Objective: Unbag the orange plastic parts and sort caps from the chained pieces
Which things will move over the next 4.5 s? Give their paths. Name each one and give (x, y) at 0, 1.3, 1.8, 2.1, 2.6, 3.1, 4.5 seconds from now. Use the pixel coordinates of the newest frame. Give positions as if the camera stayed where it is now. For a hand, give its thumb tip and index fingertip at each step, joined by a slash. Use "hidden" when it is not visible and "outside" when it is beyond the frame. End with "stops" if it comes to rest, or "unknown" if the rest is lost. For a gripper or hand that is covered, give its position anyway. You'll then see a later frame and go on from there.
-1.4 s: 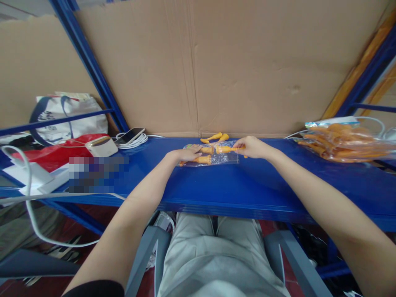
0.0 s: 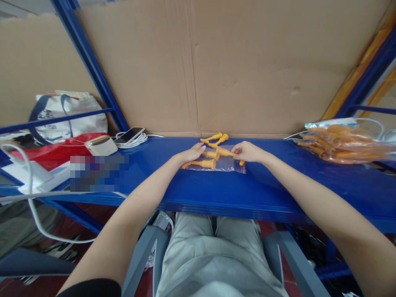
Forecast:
clear zip bag of orange parts: (213, 160) (212, 158) (211, 158) (211, 158) (211, 158) (208, 157) (206, 156)
orange plastic part with cap: (228, 153) (216, 150) (217, 151) (217, 151) (214, 150) (209, 150) (213, 148)
right hand: (236, 157)/(230, 157) (222, 156)/(213, 152) (227, 153)/(227, 149) (225, 153)/(228, 149) (224, 153)/(228, 151) (218, 163)/(214, 164) (222, 159)/(216, 153)

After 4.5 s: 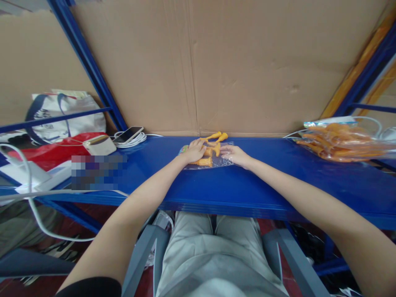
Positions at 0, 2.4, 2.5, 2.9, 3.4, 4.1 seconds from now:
clear zip bag of orange parts: (205, 155) (196, 152) (196, 152) (197, 151) (197, 151) (201, 151)
orange plastic part with cap: (213, 136) (247, 145) (247, 145) (246, 143) (243, 138) (221, 148)
left hand: (204, 146)/(206, 141) (192, 143)/(194, 136) (191, 142)/(192, 134) (188, 143)/(183, 136) (185, 144)/(183, 145) (192, 143)/(193, 144)
right hand: (221, 158)/(215, 152) (247, 141)/(244, 144) (247, 140)/(245, 143) (241, 142)/(244, 144) (246, 142)/(244, 139) (231, 149)/(226, 147)

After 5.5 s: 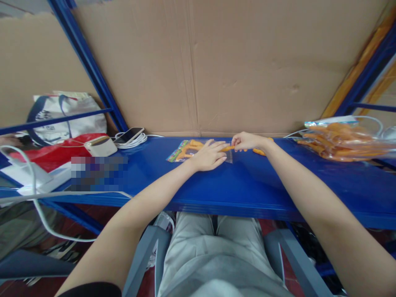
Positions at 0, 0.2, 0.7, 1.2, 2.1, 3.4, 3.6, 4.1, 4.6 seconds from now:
clear zip bag of orange parts: (196, 150) (195, 149) (195, 149) (203, 151) (207, 150) stops
orange plastic part with cap: (231, 148) (236, 148) (234, 150) (218, 148) (213, 147) hidden hidden hidden hidden
orange plastic part with cap: (263, 151) (263, 151) (263, 151) (263, 151) (263, 151) (263, 151) (266, 148) (256, 147) (257, 148)
left hand: (224, 157)/(227, 154) (226, 158)/(230, 152) (225, 154)/(225, 153) (200, 129)/(202, 124) (197, 143)/(198, 143) (193, 142)/(188, 145) stops
right hand: (236, 150)/(232, 149) (244, 148)/(240, 149) (244, 151)/(240, 152) (225, 153)/(222, 149) (222, 151)/(218, 147) (265, 136)/(267, 135) (261, 142)/(267, 139) (249, 144)/(248, 140) (255, 157)/(262, 153)

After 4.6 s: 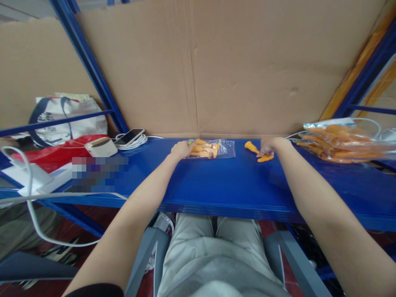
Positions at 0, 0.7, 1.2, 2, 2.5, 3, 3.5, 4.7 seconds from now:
clear zip bag of orange parts: (207, 149) (208, 149) (209, 149) (211, 149) (213, 149) (216, 149) (219, 150) (218, 153)
orange plastic part with cap: (255, 149) (246, 147) (244, 148) (234, 146) (229, 149) (229, 149) (229, 149) hidden
left hand: (193, 144)/(188, 147) (193, 144)/(189, 147) (195, 144)/(192, 148) (196, 144)/(194, 148) (198, 144)/(198, 146) (200, 144)/(200, 148) (203, 144)/(203, 150) (207, 142)/(205, 149)
right hand: (254, 159)/(262, 154) (246, 151)/(253, 153) (252, 154)/(253, 155) (242, 149)/(239, 148) (233, 153)/(231, 151) unknown

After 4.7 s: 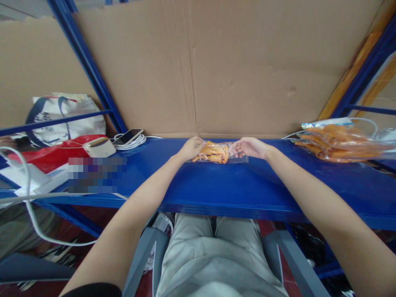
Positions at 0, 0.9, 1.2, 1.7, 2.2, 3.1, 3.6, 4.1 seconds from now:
clear zip bag of orange parts: (217, 153) (219, 153) (219, 154) (217, 157) (211, 163) stops
left hand: (206, 142)/(204, 149) (206, 141)/(202, 151) (202, 139)/(201, 147) (202, 137)/(204, 148) (202, 145)/(201, 146) (200, 151)/(199, 149) (194, 152)/(199, 152) (195, 149)/(198, 153)
right hand: (233, 144)/(232, 150) (241, 143)/(239, 145) (241, 138)/(245, 145) (234, 150)/(236, 150) (228, 152)/(229, 151) (229, 151)/(228, 148) (235, 153)/(233, 153) (230, 152)/(232, 157)

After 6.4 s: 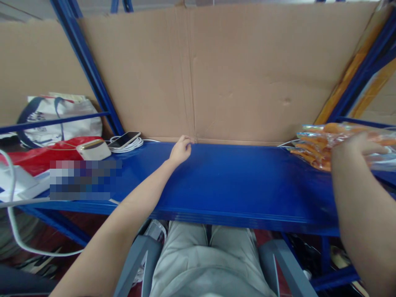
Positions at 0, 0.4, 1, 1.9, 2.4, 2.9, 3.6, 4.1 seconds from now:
clear zip bag of orange parts: (342, 132) (343, 133) (345, 135) (333, 134) stops
left hand: (188, 145)/(194, 145) (189, 145)/(195, 145) (189, 146)/(196, 146) (143, 148)/(130, 139) (142, 151)/(128, 145) (180, 132)/(180, 129) (190, 151)/(195, 154) (191, 152)/(194, 154)

